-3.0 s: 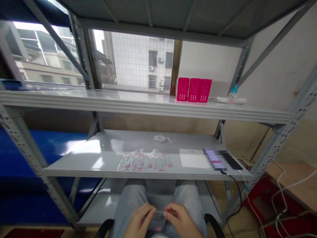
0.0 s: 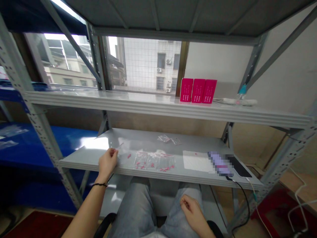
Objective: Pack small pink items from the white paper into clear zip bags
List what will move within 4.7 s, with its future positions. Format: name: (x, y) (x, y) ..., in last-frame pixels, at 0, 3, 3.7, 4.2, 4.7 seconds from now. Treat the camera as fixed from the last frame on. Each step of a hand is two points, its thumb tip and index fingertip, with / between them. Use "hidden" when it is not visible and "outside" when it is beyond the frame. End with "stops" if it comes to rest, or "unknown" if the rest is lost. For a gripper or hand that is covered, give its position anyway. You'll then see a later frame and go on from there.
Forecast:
clear zip bag: (125, 157) (168, 198) (168, 201) (166, 201) (165, 212)
left hand: (118, 151)/(118, 152) (166, 206)/(169, 208) (167, 205)/(169, 205) (166, 202)/(167, 209) (161, 205)/(160, 213)
right hand: (181, 200)/(183, 209) (168, 205)/(164, 208) (166, 205)/(166, 211) (163, 206)/(162, 214) (171, 206)/(169, 210)

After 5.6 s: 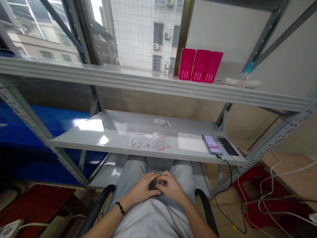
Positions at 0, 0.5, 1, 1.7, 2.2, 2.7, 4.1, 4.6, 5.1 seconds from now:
clear zip bag: (156, 140) (156, 140) (156, 140) (156, 140) (156, 140) (155, 139) (157, 175) (156, 185) (161, 180)
clear zip bag: (158, 183) (168, 179) (170, 176) (155, 124) hidden hidden (151, 127) stops
bunch of small pink items: (160, 182) (171, 184) (170, 187) hidden hidden hidden (191, 139) stops
left hand: (162, 194)/(163, 179) (171, 185)/(172, 180) (172, 186)/(173, 180) (155, 131)/(160, 124) (158, 139)/(158, 136) (158, 134)/(158, 136) (158, 178)/(158, 182) (154, 181)/(157, 181) (161, 174)/(161, 179)
right hand: (158, 184)/(158, 184) (171, 173)/(167, 178) (169, 173)/(169, 178) (188, 132)/(189, 135) (187, 133)/(187, 135) (188, 133)/(188, 133) (151, 181)/(155, 186) (157, 179)/(159, 183) (157, 178)/(153, 183)

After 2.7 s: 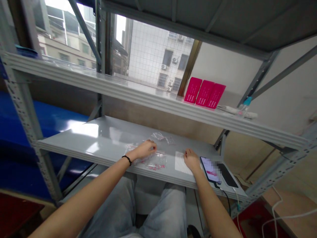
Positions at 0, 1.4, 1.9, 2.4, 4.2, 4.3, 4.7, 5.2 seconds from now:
clear zip bag: (153, 156) (149, 200) (144, 213) (153, 208) hidden (146, 136) (145, 135) (147, 138)
left hand: (156, 150)/(156, 152) (148, 204)/(148, 209) (142, 208)/(146, 207) (153, 199)/(152, 206) unknown
right hand: (186, 153)/(186, 153) (140, 206)/(143, 214) (147, 205)/(148, 211) (147, 204)/(141, 210) (207, 153)/(202, 161) (201, 146)/(196, 152) (184, 153)/(182, 155) (184, 152)/(185, 153)

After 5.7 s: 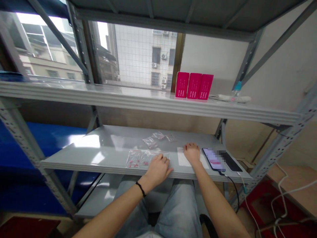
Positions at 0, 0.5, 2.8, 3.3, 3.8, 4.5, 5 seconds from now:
clear zip bag: (163, 159) (172, 164) hidden hidden (160, 201) (148, 180) (153, 185)
bunch of small pink items: hidden hidden hidden hidden hidden (156, 189) (160, 195)
left hand: (175, 171)/(172, 169) (171, 163)/(172, 162) unknown
right hand: (186, 146)/(187, 148) (186, 155)/(184, 152) unknown

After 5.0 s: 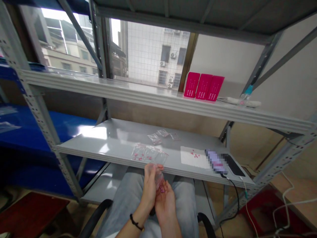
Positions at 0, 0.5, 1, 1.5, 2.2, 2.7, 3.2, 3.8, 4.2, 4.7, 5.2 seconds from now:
clear zip bag: (157, 177) (146, 134) (148, 138) stops
clear zip bag: (160, 159) (160, 159) (163, 158) (164, 154) (160, 198) (158, 202) (157, 199) (154, 196) (155, 178) (154, 177) (158, 159)
bunch of small pink items: (161, 188) hidden hidden hidden (196, 156) (196, 156) hidden hidden hidden hidden hidden
bunch of small pink items: (157, 165) (157, 165) hidden hidden hidden hidden hidden (146, 197) (152, 192) (160, 185) (181, 180)
left hand: (156, 165)/(156, 164) (152, 131)/(147, 128) (167, 170)/(166, 164) (161, 151)/(162, 153) (154, 182)/(153, 184) (162, 194)/(158, 202) (154, 195)/(153, 201) (160, 210)/(154, 228) (152, 173)/(153, 167) (146, 168)/(152, 162) (153, 148)/(154, 149)
right hand: (166, 180)/(163, 180) (200, 144)/(199, 150) (190, 148)/(191, 149) (190, 147)/(188, 146) (159, 194)/(160, 202) (156, 199)/(156, 208) (162, 200)/(159, 200) (155, 199)/(154, 192) (160, 180)/(159, 182) (164, 174)/(161, 174) (184, 169)/(184, 173)

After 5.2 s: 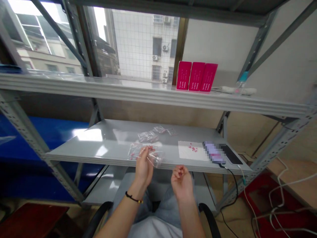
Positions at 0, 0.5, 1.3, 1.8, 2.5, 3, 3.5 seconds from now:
clear zip bag: (153, 157) (133, 131) (141, 136) stops
clear zip bag: (147, 152) (147, 152) (153, 172) (156, 191) (158, 196) (154, 205) (160, 200)
bunch of small pink items: (179, 175) hidden hidden (192, 148) stops
left hand: (148, 146)/(149, 147) (143, 132)/(139, 129) (153, 170)/(153, 168) (153, 189)/(151, 182) (159, 194)/(160, 200) (153, 200)/(155, 206) (160, 194)/(160, 201)
right hand: (182, 163)/(182, 167) (190, 139)/(188, 142) (177, 151)/(174, 148) (159, 190)/(162, 198) (154, 197)/(157, 204) (158, 200)/(158, 205) unknown

